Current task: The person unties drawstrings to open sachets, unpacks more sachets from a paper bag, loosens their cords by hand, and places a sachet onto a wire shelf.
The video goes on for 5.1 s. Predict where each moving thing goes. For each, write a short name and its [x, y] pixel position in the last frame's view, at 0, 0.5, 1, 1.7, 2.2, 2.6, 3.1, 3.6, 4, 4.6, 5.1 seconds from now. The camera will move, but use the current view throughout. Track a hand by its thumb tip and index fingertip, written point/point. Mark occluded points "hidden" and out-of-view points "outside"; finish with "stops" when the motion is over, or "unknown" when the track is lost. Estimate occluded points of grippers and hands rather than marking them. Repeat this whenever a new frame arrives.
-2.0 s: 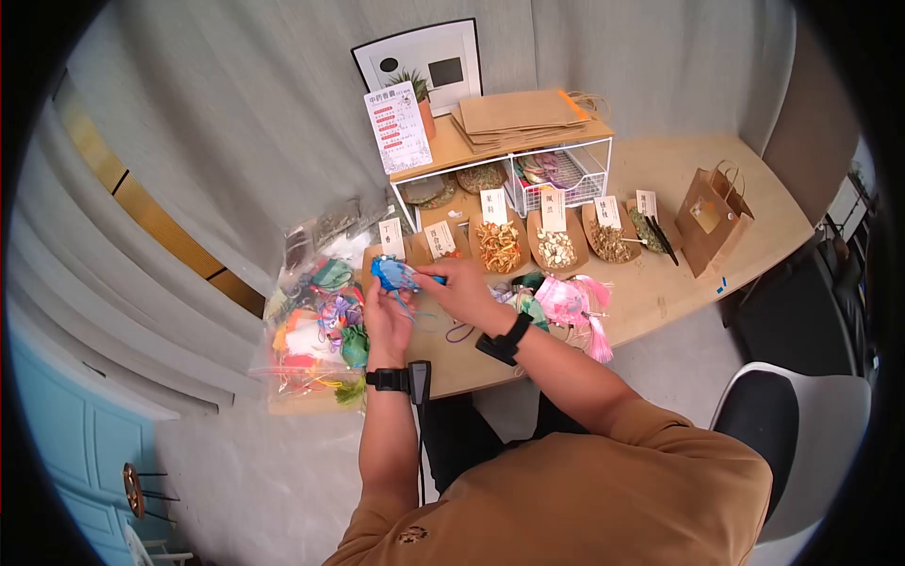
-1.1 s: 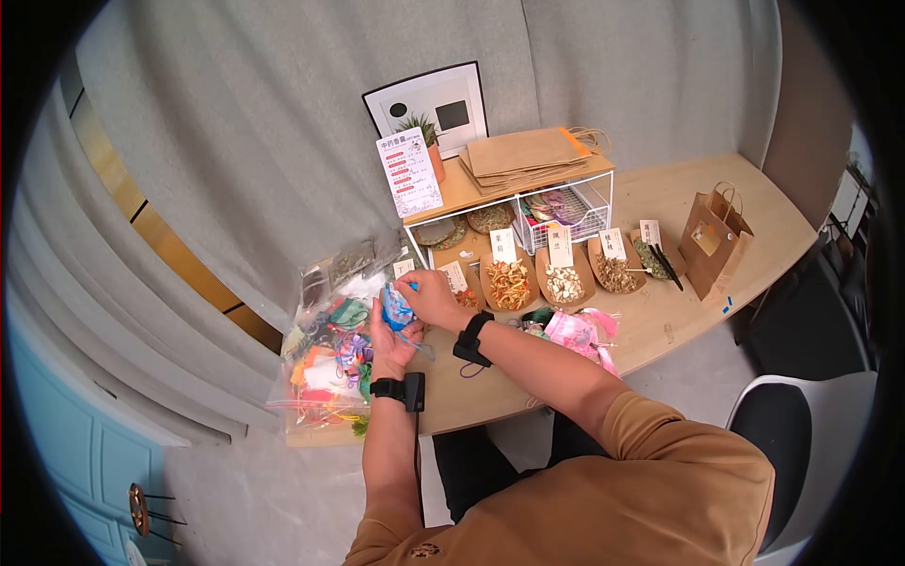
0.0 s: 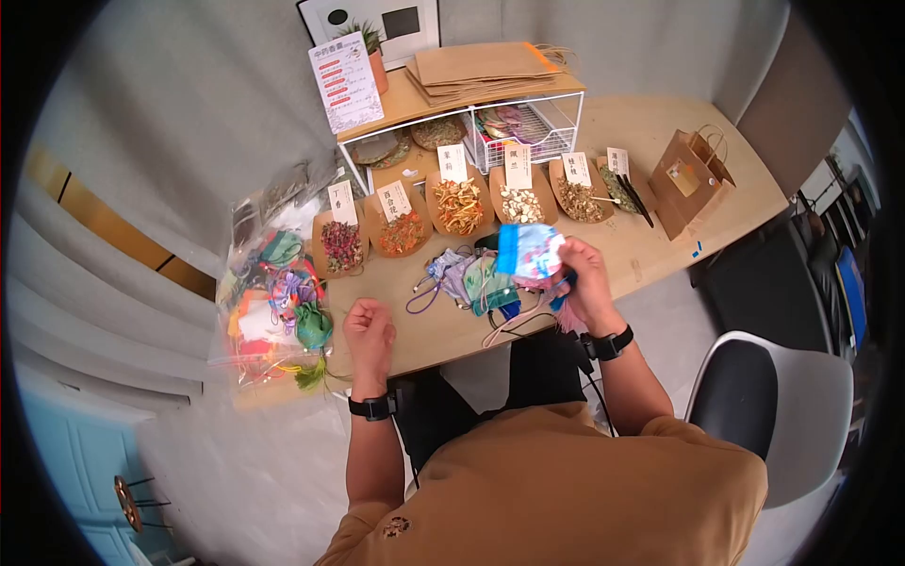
green sachet with olive tassel: [312, 327] [312, 327] [315, 320] [400, 329] [421, 341] [417, 338] [420, 321] [418, 326] [416, 331] [414, 339] [416, 341]
left hand: [384, 304]/[382, 307] [373, 347]/[361, 345] [332, 332]/[304, 324] [404, 343]/[394, 305] [418, 354]/[426, 311] [414, 345]/[416, 304] [411, 336]/[405, 341] [403, 335]/[398, 341] [415, 338]/[406, 335] [417, 349]/[406, 343] [403, 347]/[396, 341]
right hand: [561, 248]/[558, 260] [549, 275]/[556, 266] [558, 262]/[562, 248] [442, 306]/[440, 284] [436, 343]/[437, 340] [436, 339]/[441, 337] [434, 329]/[438, 326] [440, 324]/[445, 322] [431, 338]/[437, 332] [432, 351]/[444, 347] [439, 344]/[449, 344]

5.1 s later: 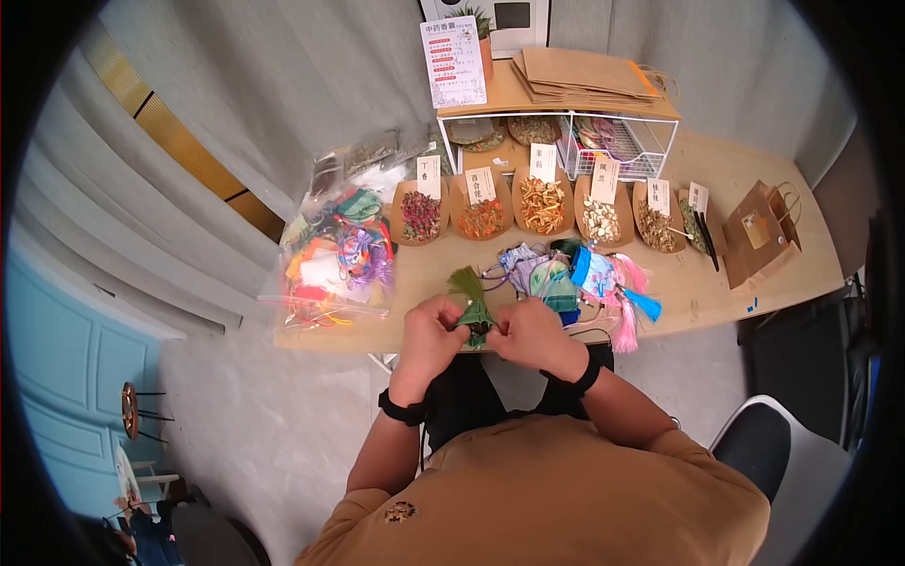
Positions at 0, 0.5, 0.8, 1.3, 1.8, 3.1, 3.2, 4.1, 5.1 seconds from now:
green sachet with olive tassel: [477, 323] [476, 313] [478, 313] [476, 313] [481, 311] [468, 280] [465, 266] [445, 197] [411, 198]
left hand: [461, 325]/[457, 318] [463, 315]/[453, 305] [476, 339]/[471, 324] [465, 327]/[464, 321] [474, 333]/[470, 324] [456, 292]/[452, 285] [452, 278]/[446, 272] [426, 216]/[432, 216] [429, 213]/[430, 213]
right hand: [497, 330]/[507, 333] [496, 310]/[509, 317] [498, 303]/[509, 313] [492, 298]/[504, 302] [494, 292]/[498, 294] [485, 256]/[473, 262] [500, 243]/[474, 247] [458, 197]/[462, 204] [420, 185]/[437, 182]

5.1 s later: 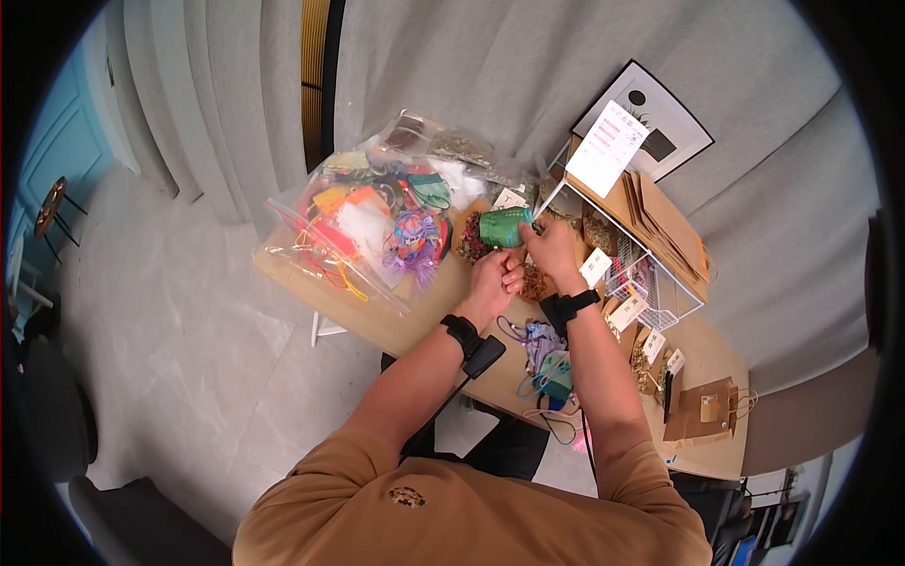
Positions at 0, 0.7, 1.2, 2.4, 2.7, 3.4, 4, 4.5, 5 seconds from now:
left hand: [508, 251]/[511, 252] [500, 244]/[516, 249] [493, 242]/[512, 245] [484, 236]/[511, 243] [482, 236]/[513, 244] [484, 235]/[509, 250] [498, 241]/[501, 254] [492, 239]/[504, 254] [489, 238]/[503, 253]
right hand: [523, 225]/[534, 232] [518, 212]/[533, 220] [521, 208]/[536, 223] [526, 212]/[530, 232] [521, 221]/[526, 239] [522, 223]/[525, 245] [522, 218]/[525, 235] [517, 220]/[514, 221] [522, 221]/[515, 218]

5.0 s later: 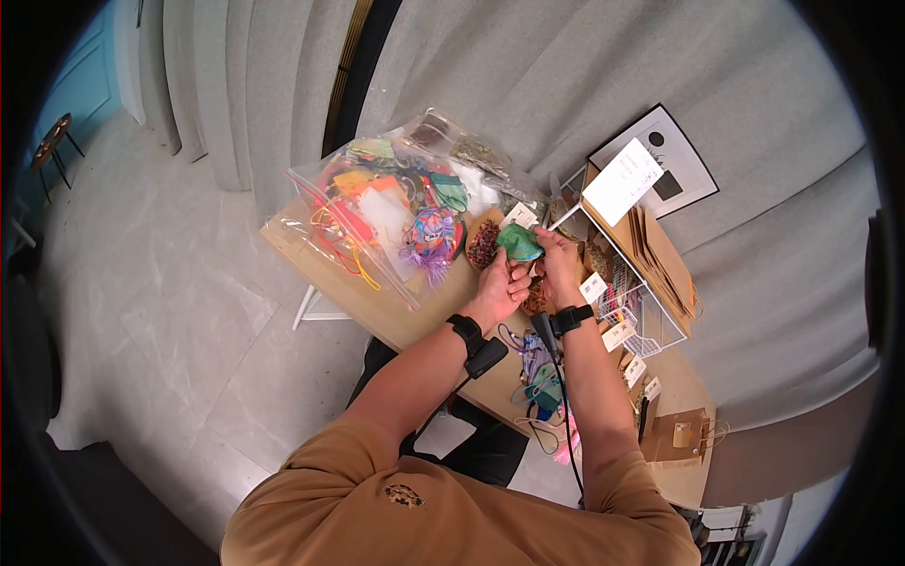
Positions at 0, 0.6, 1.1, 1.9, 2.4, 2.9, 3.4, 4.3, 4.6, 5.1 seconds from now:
right hand: [540, 236]/[533, 232] [536, 236]/[529, 233] [536, 241]/[525, 241] [539, 240]/[527, 241] [540, 239]/[530, 238] [549, 240]/[541, 236] [538, 245]/[536, 238] [532, 256]/[525, 265] [538, 254]/[533, 265] [547, 250]/[539, 252]

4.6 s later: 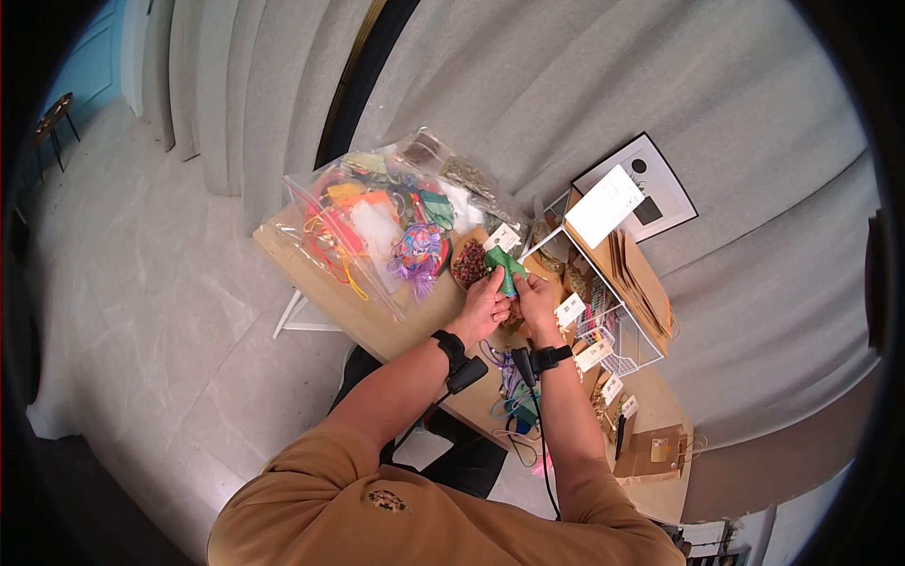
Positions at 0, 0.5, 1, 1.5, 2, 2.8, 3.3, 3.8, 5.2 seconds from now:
green sachet with olive tassel: [505, 269] [509, 267] [508, 268] [513, 271] [530, 297] [512, 267] [504, 257] [518, 259] [539, 388]
left hand: [498, 267]/[501, 283] [497, 269]/[500, 280] [493, 267]/[498, 286] [507, 272]/[503, 283] [515, 309]/[519, 298] [508, 281]/[511, 293] [501, 278]/[509, 286] [496, 270]/[507, 280] [541, 400]/[560, 372]
right hand: [520, 272]/[515, 283] [529, 269]/[521, 270] [524, 271]/[516, 269] [520, 287]/[513, 293] [529, 306]/[525, 302] [532, 262]/[532, 262] [530, 235]/[527, 234] [540, 257]/[540, 252] [545, 394]/[550, 378]

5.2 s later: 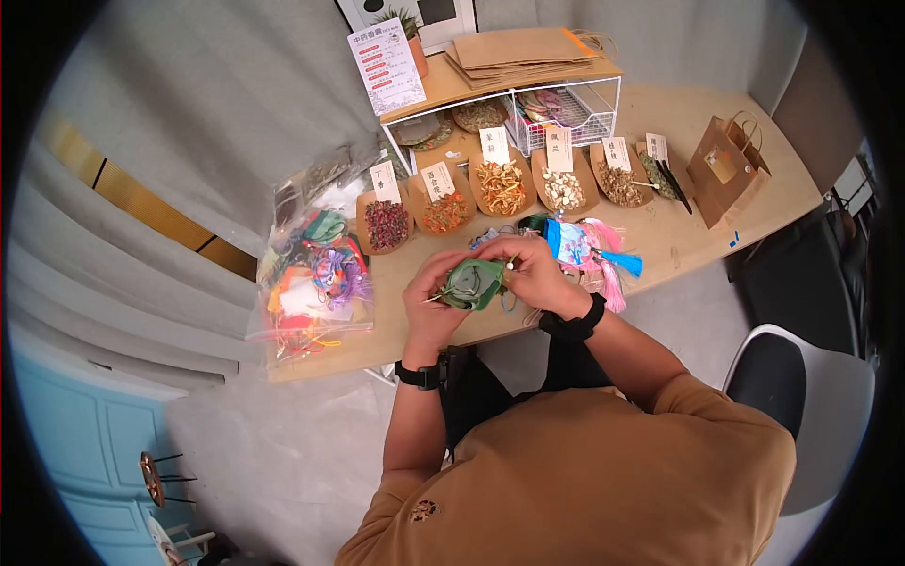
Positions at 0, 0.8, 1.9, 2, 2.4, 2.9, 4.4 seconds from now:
green sachet with olive tassel: [472, 283] [492, 321] [510, 264] stops
purple patterned sachet with lilac tassel: [337, 270] [337, 270] [337, 270] [337, 270] [337, 270] [321, 260] [457, 321]
left hand: [486, 290]/[466, 255] [481, 320]/[478, 302] [455, 279]/[454, 291] [428, 284]/[421, 289] [329, 275]/[310, 271] [336, 268]/[318, 260] [462, 335]/[448, 304]
right hand: [502, 269]/[480, 258] [512, 329]/[528, 334] [535, 260]/[535, 255] [536, 264]/[535, 254] [533, 272]/[533, 256] [529, 277]/[532, 263] [473, 322]/[485, 321]

